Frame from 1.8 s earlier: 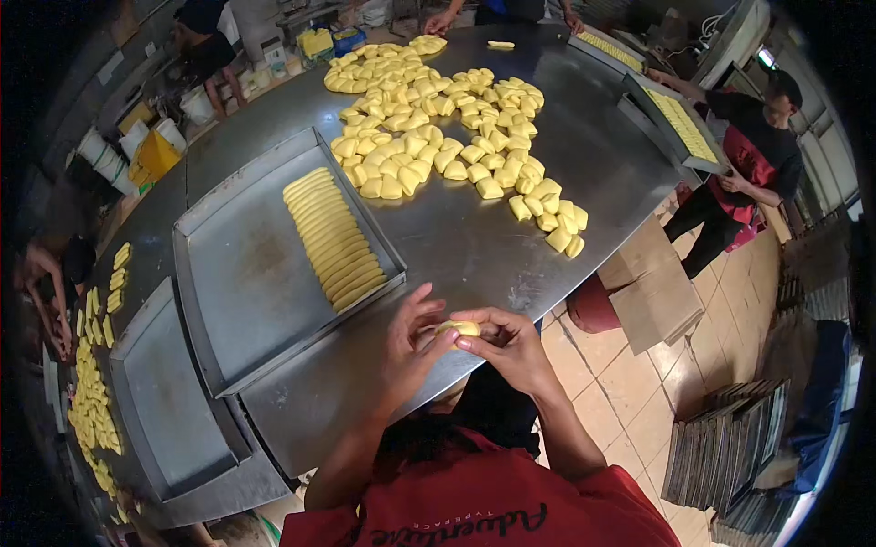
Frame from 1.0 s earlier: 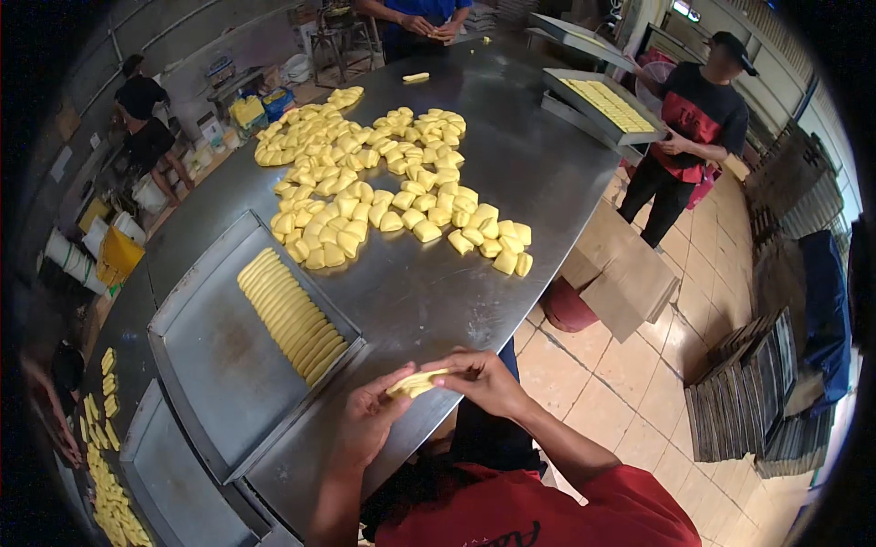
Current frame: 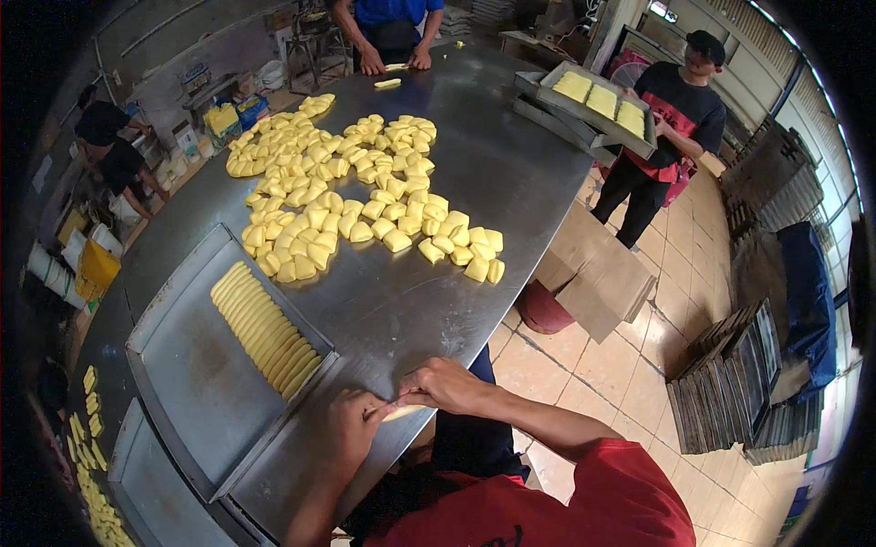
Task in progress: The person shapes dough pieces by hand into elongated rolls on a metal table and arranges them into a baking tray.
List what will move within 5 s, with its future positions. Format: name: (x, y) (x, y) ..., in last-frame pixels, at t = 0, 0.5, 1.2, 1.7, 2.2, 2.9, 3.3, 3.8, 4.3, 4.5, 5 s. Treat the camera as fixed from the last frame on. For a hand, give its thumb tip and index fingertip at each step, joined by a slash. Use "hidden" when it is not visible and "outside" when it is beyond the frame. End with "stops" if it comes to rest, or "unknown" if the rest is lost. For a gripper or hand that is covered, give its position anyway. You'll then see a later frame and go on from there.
yellow dough piece: (402, 410) (405, 404) (401, 402) (401, 403) (405, 403) (402, 400) (400, 396) (397, 393) (394, 390) stops
left hand: (385, 410)/(380, 401) (387, 397)/(360, 385) (379, 395)/(357, 386) (378, 391)/(352, 384) (397, 395)/(371, 385) (391, 392)/(362, 386) (388, 390)/(356, 386) (384, 389)/(354, 384) (374, 389)/(349, 387) (372, 388)/(350, 387) (385, 398)/(381, 381)
right hand: (399, 402)/(401, 393) (404, 390)/(420, 363) (419, 384)/(442, 372) (417, 378)/(437, 365) (414, 387)/(432, 377) (410, 384)/(433, 368) (401, 385)/(428, 369) (395, 384)/(426, 367) (397, 386)/(426, 368) (396, 378)/(427, 362) (399, 391)/(391, 376)

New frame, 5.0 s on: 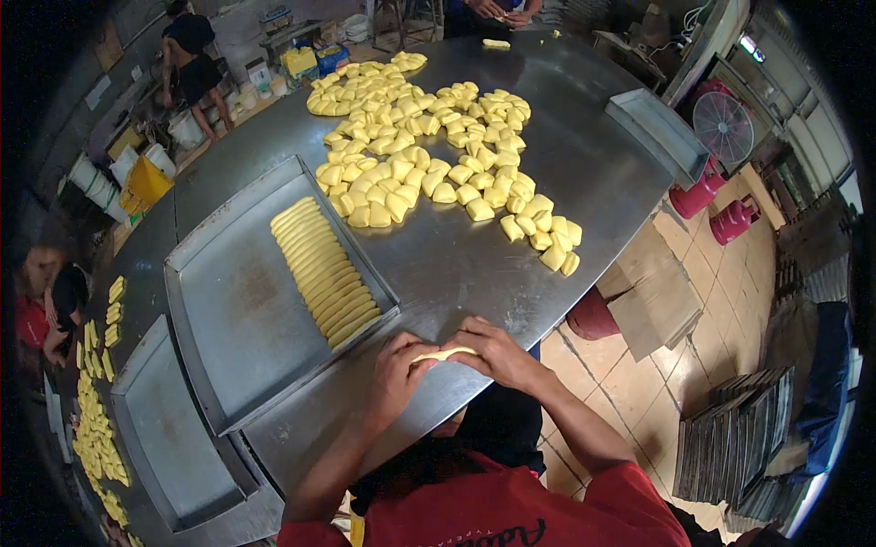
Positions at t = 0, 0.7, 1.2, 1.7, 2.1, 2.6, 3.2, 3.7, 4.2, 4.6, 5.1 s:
yellow dough piece: (443, 354) (448, 336) (443, 338) stops
yellow dough piece: (479, 209) (480, 208) (443, 346) (441, 368) (441, 378) (431, 379) (444, 379) stops
left hand: (435, 365)/(435, 346) (466, 371)/(453, 326) (437, 355)/(432, 330) (444, 371)/(440, 350) (437, 383)/(442, 362) (436, 385)/(438, 367) (434, 373)/(437, 365) (431, 382)/(418, 373) (426, 383)/(401, 370) (425, 372)/(401, 355) (431, 375)/(409, 360)
right hand: (451, 361)/(448, 344) (473, 208)/(488, 192) (438, 364)/(434, 323) (438, 387)/(438, 357) (452, 377)/(443, 358) (454, 391)/(448, 368) (456, 384)/(450, 372) (458, 384)/(457, 372) (478, 383)/(482, 377) (467, 369)/(493, 360) (463, 368)/(485, 361)

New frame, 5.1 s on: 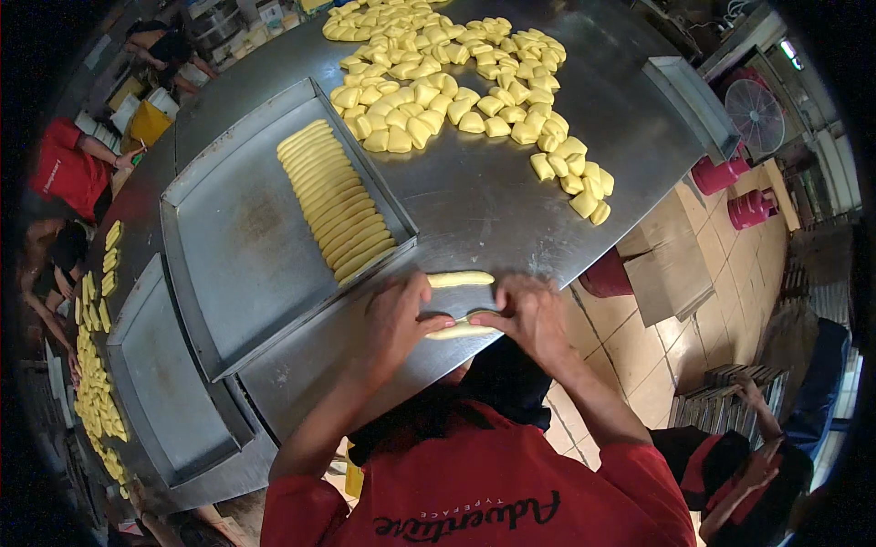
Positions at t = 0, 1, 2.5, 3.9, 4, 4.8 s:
yellow dough piece: (460, 328) (458, 326) (457, 298) (462, 285) stops
yellow dough piece: (584, 204) (584, 204) (584, 204) (584, 204) (578, 209) (475, 311)
left hand: (445, 317)/(422, 298) (456, 314)/(418, 299) (435, 310)/(435, 295) (461, 323)/(460, 292) (456, 323)/(457, 294) (462, 304)/(456, 286)
right hand: (480, 311)/(504, 305) (465, 317)/(498, 311) (485, 309)/(480, 289) (577, 211)/(594, 198) (574, 215)/(590, 204) (475, 320)/(470, 289)

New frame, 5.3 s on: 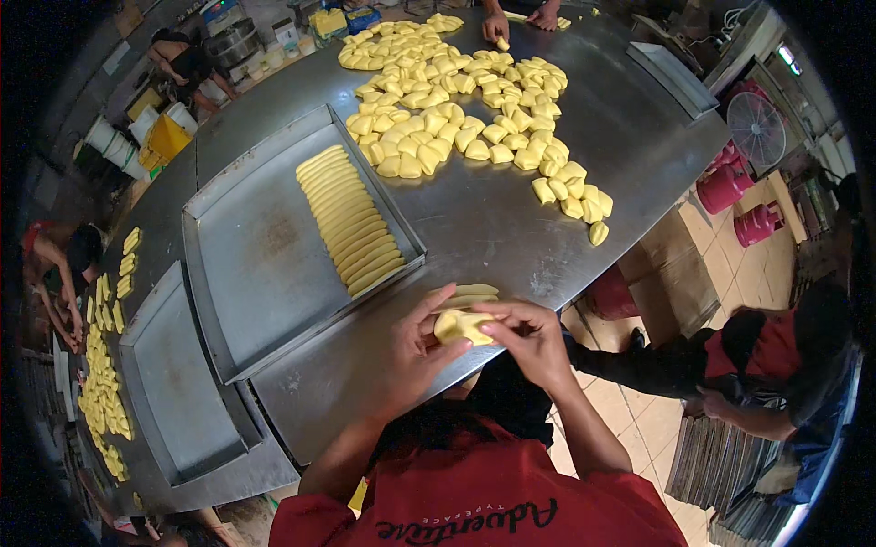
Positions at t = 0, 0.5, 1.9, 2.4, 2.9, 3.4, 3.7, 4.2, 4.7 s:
yellow dough piece: (464, 327) (453, 334) (468, 346) (470, 345) (470, 344) stops
left hand: (461, 331)/(471, 310) (461, 340)/(466, 318) (450, 339)/(428, 317) (456, 341)/(437, 326) (462, 345)/(439, 328) (467, 341)/(445, 326) (459, 331)/(433, 319) (467, 333)/(428, 310) (462, 330)/(428, 308)
right hand: (478, 328)/(478, 310) (472, 345)/(471, 319) (484, 332)/(508, 319) (486, 336)/(509, 330) (487, 346)/(499, 336) (485, 348)/(496, 337) (488, 324)/(515, 322) (478, 327)/(511, 320) (476, 329)/(511, 322)

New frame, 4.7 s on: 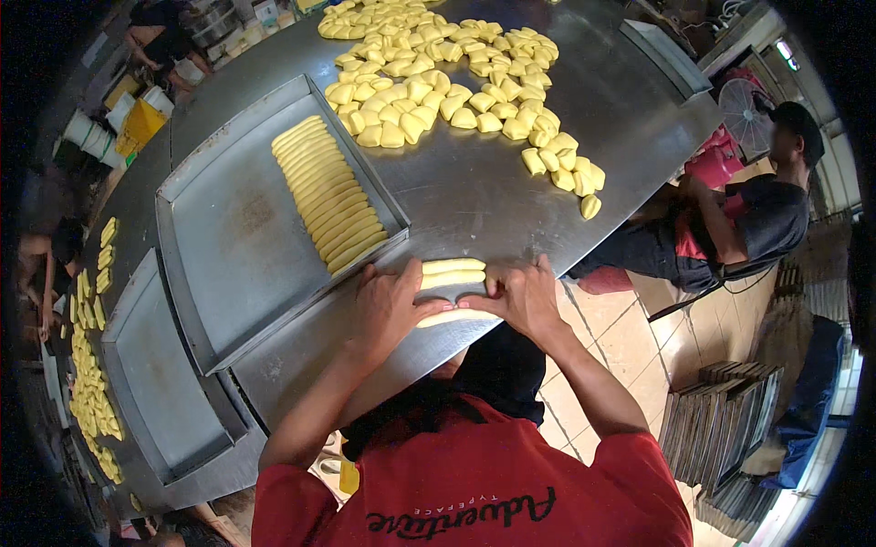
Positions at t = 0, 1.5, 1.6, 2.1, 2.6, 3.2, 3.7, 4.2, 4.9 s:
yellow dough piece: (450, 265) (450, 265) (450, 265) (450, 265) (446, 264) (421, 306) (275, 128) (277, 123) (296, 112)
yellow dough piece: (452, 279) (452, 279) (452, 279) (452, 279) (447, 275) (423, 314) (276, 136) (278, 128) (297, 117)
yellow dough piece: (456, 316) (452, 311) (452, 311) (450, 290) (449, 287) (437, 323) (283, 147) (282, 134) (296, 125)
left hand: (448, 307)/(412, 284) (407, 288)/(416, 262) (406, 302)/(409, 276) (425, 302)/(421, 282) (432, 289)/(425, 257) (412, 308)/(401, 268) (272, 159)/(274, 142) (280, 134)/(282, 126) (295, 132)/(290, 109)
right hand: (463, 306)/(500, 298) (491, 285)/(481, 256) (490, 307)/(480, 278) (475, 299)/(474, 272) (476, 292)/(481, 257) (465, 315)/(456, 292) (326, 131)/(322, 117) (313, 115)/(306, 102) (289, 122)/(324, 99)

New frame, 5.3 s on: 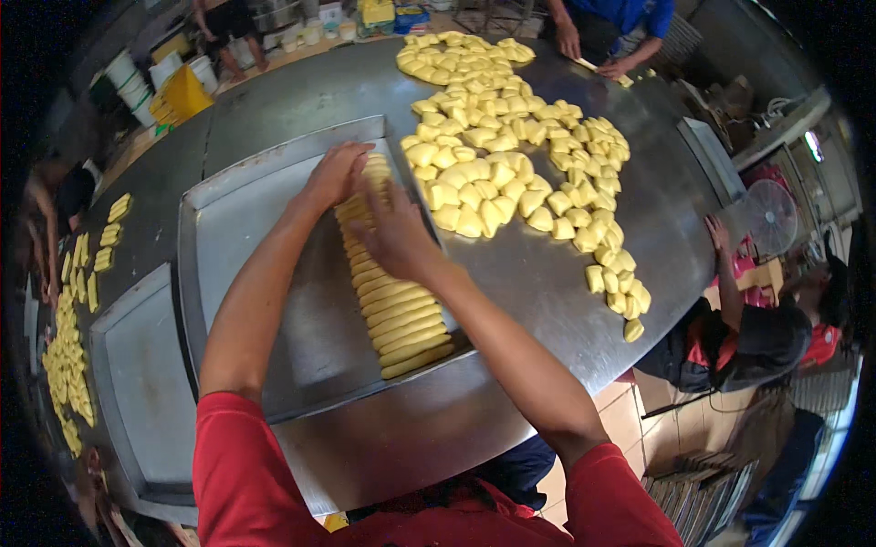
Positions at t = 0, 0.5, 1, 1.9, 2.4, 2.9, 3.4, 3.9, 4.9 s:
yellow dough piece: (594, 279) (594, 279) (598, 271) (504, 406) (499, 419) (492, 417) (506, 426) (492, 420) (491, 417)
left hand: (365, 158)/(366, 146) (377, 171)/(377, 149) (415, 236)/(412, 201) (490, 406)/(486, 373) (487, 420)/(492, 397) (496, 421)/(498, 397) (490, 413)/(494, 400) (470, 411)/(468, 400) (476, 397)/(460, 378)
right hand: (349, 233)/(369, 183) (507, 376)/(511, 332) (594, 277)/(600, 264) (498, 426)/(504, 394) (513, 418)/(511, 398) (512, 431)/(514, 407) (519, 422)/(515, 407) (506, 410)/(503, 398) (515, 401)/(544, 398)

